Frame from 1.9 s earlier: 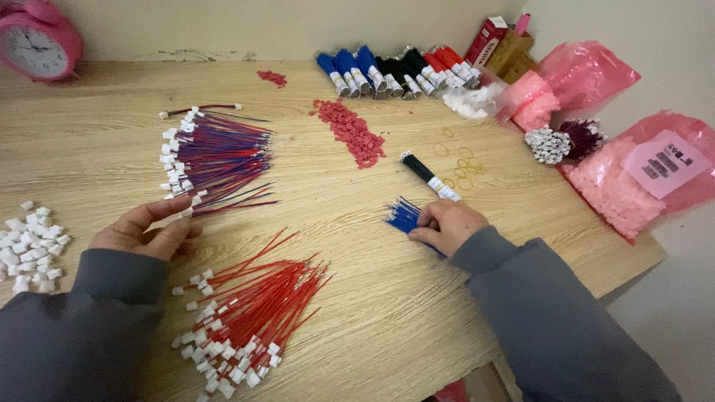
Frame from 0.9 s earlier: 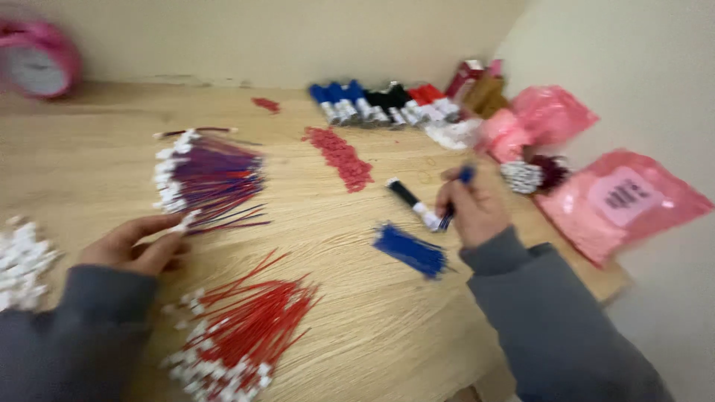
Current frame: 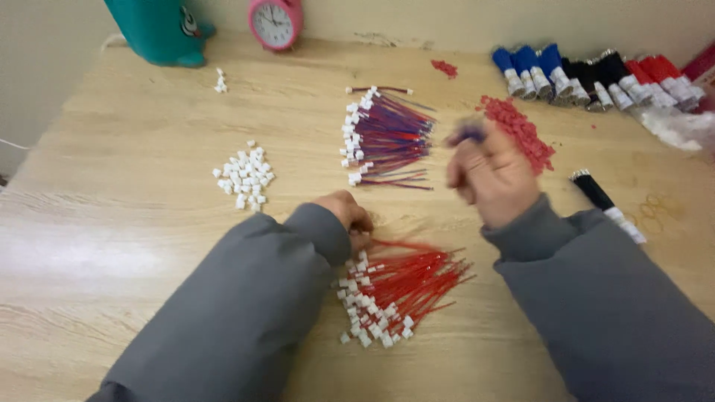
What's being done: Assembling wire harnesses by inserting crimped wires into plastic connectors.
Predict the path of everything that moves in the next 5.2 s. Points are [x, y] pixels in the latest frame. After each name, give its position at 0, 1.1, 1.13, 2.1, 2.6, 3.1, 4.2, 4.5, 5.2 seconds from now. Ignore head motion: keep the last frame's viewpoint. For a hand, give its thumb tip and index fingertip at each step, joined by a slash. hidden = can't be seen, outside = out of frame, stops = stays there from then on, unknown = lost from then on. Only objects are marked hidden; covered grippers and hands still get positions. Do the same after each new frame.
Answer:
bunch of blue wires: [470, 135] [392, 181] [392, 182] [405, 174] [407, 175] [406, 174] [414, 149] [391, 177] [398, 190]
red wire with white connector: [400, 245] [382, 197] [383, 197] [385, 198] [376, 188] [378, 188] [383, 165] stops
red wire with white connector: hidden hidden hidden hidden hidden hidden [389, 243] [389, 244] [370, 190]
left hand: [370, 236]/[368, 226] [369, 189]/[368, 182] [369, 189]/[369, 183] [370, 187]/[369, 187] [362, 186]/[367, 177] [363, 187]/[366, 175] [357, 212]/[364, 197] [350, 242]/[359, 229] [365, 194]/[367, 182]
right hand: [462, 137]/[449, 138] [388, 187]/[389, 198] [388, 187]/[390, 199] [387, 183]/[384, 178] [388, 186]/[388, 180] [388, 187]/[389, 182] [410, 153]/[400, 154] [385, 181]/[384, 186] [381, 194]/[382, 196]

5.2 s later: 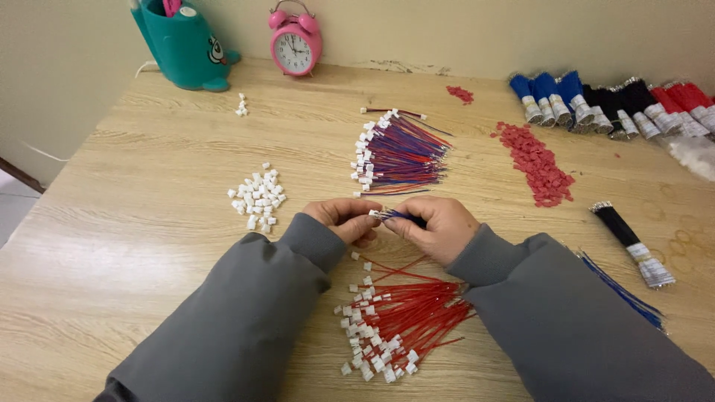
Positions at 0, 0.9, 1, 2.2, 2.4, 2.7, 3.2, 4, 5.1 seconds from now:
bunch of blue wires: [407, 219] [410, 213] [410, 213] [411, 208] [410, 209] [409, 212] [454, 165] [415, 201] [398, 213]
red wire with white connector: [379, 217] [392, 228] [392, 228] [386, 219] [386, 218] [387, 219] [414, 196] [397, 207] hidden
red wire with white connector: hidden hidden hidden hidden hidden hidden [395, 269] [395, 256] [379, 223]
left hand: [373, 220]/[377, 208] [380, 219]/[380, 212] [378, 217]/[379, 213] [376, 218]/[380, 210] [376, 218]/[380, 210] [380, 220]/[384, 210] [364, 215]/[363, 177] [363, 239]/[367, 236] [374, 215]/[373, 210]
right hand: [389, 222]/[390, 223] [392, 216]/[392, 216] [393, 217]/[393, 218] [396, 218]/[401, 217] [395, 218]/[401, 217] [394, 217]/[397, 219] [434, 169]/[422, 170] [406, 219]/[417, 211] [388, 217]/[390, 226]

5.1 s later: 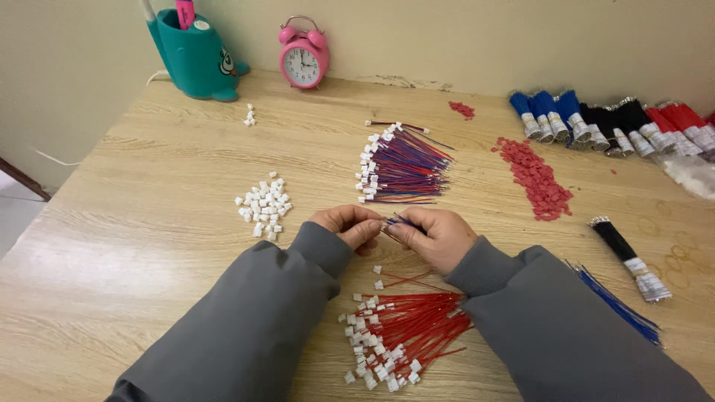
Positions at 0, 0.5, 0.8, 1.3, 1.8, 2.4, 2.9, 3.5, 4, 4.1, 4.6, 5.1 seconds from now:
bunch of blue wires: [403, 223] [405, 224] [412, 220] [413, 221] [413, 221] [412, 221] [411, 220] [405, 222] [455, 173] [447, 183] [417, 200] [409, 226]
red wire with white connector: [387, 232] [384, 227] [385, 226] [388, 223] [390, 226] [391, 223] [393, 222] [394, 223] [403, 219] [388, 220] [388, 220] hidden
red wire with white connector: [408, 278] [408, 278] [408, 278] [408, 278] [408, 278] [408, 278] [408, 278] [408, 278] [408, 278] [408, 278] [404, 274] [390, 228]
left hand: [379, 225]/[378, 220] [381, 223]/[380, 223] [378, 223]/[381, 222] [371, 214]/[379, 216] [376, 216]/[382, 219] [372, 213]/[379, 217] [376, 213]/[382, 218] [381, 219]/[384, 222] [391, 242]/[393, 216] [388, 263]/[390, 244] [380, 269]/[382, 264] [383, 229]/[382, 222]
right hand: [393, 227]/[394, 236] [390, 228]/[395, 235] [393, 225]/[395, 223] [395, 226]/[397, 225] [396, 223]/[402, 227] [397, 224]/[403, 229] [398, 225]/[407, 231] [396, 227]/[398, 230] [446, 177]/[429, 181] [435, 184]/[419, 187] [411, 204]/[400, 202] [395, 231]/[396, 232]

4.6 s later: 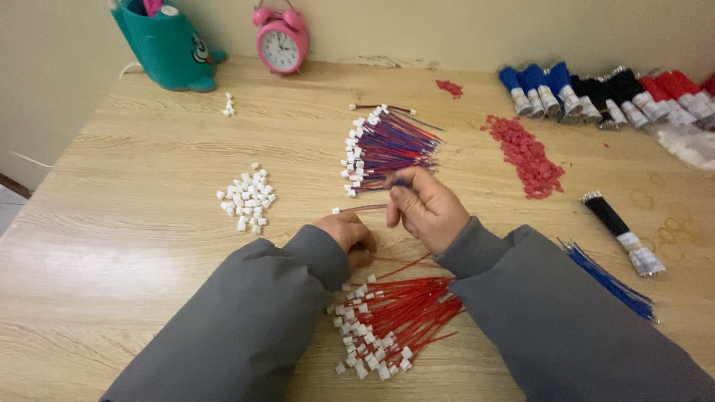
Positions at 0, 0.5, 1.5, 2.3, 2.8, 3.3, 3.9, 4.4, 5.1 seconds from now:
bunch of blue wires: [401, 184] [396, 211] [404, 207] [403, 208] [400, 205] [390, 240] [404, 214] [392, 207] [407, 208]
red wire with white connector: [393, 260] [376, 215] [376, 210] [377, 209] [377, 208] [378, 206] [382, 204] hidden hidden
red wire with white connector: [402, 267] [402, 267] [402, 267] [402, 267] [402, 267] [383, 267] [381, 219] [391, 226] [380, 213]
left hand: [369, 256]/[372, 251] [369, 216]/[369, 208] [365, 208]/[368, 196] [365, 210]/[366, 195] [367, 208]/[369, 198] [363, 207]/[363, 185] [381, 219]/[382, 213] [379, 220]/[381, 212] [367, 211]/[376, 203]
right hand: [395, 188]/[385, 187] [382, 217]/[383, 219] [385, 213]/[389, 213] [386, 213]/[391, 214] [384, 206]/[385, 208] [394, 261]/[392, 245] [392, 222]/[400, 218] [394, 210]/[394, 212] [393, 215]/[395, 211]

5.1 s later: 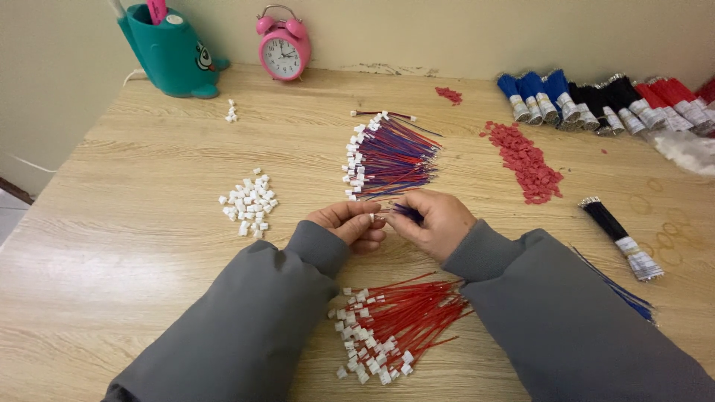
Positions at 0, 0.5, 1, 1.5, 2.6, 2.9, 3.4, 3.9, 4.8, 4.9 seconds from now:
bunch of blue wires: [408, 213] [407, 214] [403, 217] [404, 219] [404, 232] [403, 228] [398, 213] [404, 217] stops
red wire with white connector: hidden hidden hidden hidden [389, 246] [387, 240] [390, 234] [383, 225] stops
left hand: [368, 217]/[377, 209] [372, 221]/[379, 213] [373, 222]/[379, 213] [359, 205]/[357, 190] [378, 254]/[382, 240] [381, 241]/[383, 231] [374, 227]/[376, 217] stops
right hand: [393, 221]/[396, 217] [393, 220]/[398, 216] [386, 220]/[394, 220] [397, 226]/[400, 219] [399, 255]/[407, 247] [394, 254]/[402, 244] [395, 223]/[396, 229] [390, 220]/[388, 221] [392, 226]/[400, 225] [391, 224]/[399, 225]

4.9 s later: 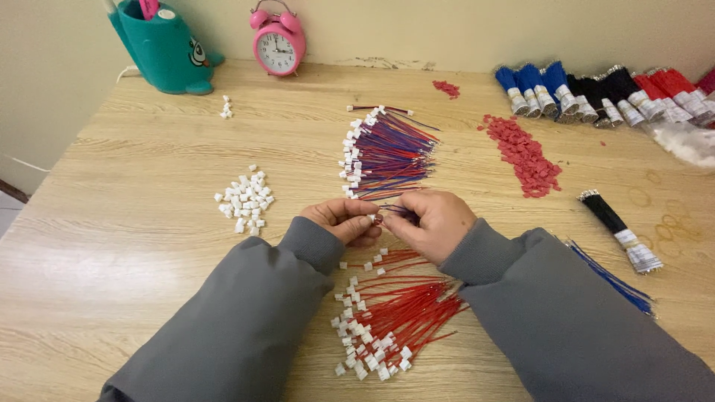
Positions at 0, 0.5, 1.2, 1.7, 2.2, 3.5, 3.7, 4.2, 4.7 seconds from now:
bunch of blue wires: [404, 211] [400, 211] [397, 236] [395, 222] [397, 209] [404, 210] [401, 214] [387, 187] [385, 211]
red wire with white connector: [380, 220] [379, 218] [390, 206] hidden hidden hidden hidden hidden hidden
red wire with white connector: [407, 251] [407, 251] [390, 246] [382, 227] [379, 223] [381, 219] [380, 218] [399, 233] [374, 217]
left hand: [370, 221]/[375, 210] [373, 219]/[377, 208] [370, 218]/[372, 204] [376, 228]/[380, 219] [365, 222]/[374, 211] [370, 217]/[375, 210] [373, 219]/[375, 211] [370, 213]/[369, 209] [367, 203]/[368, 208]
right hand: [389, 218]/[397, 220] [385, 214]/[391, 218] [393, 245]/[399, 242] [387, 232]/[391, 227] [386, 214]/[385, 214] [390, 216]/[398, 217] [387, 217]/[394, 218] [399, 188]/[389, 186] [386, 214]/[385, 217]

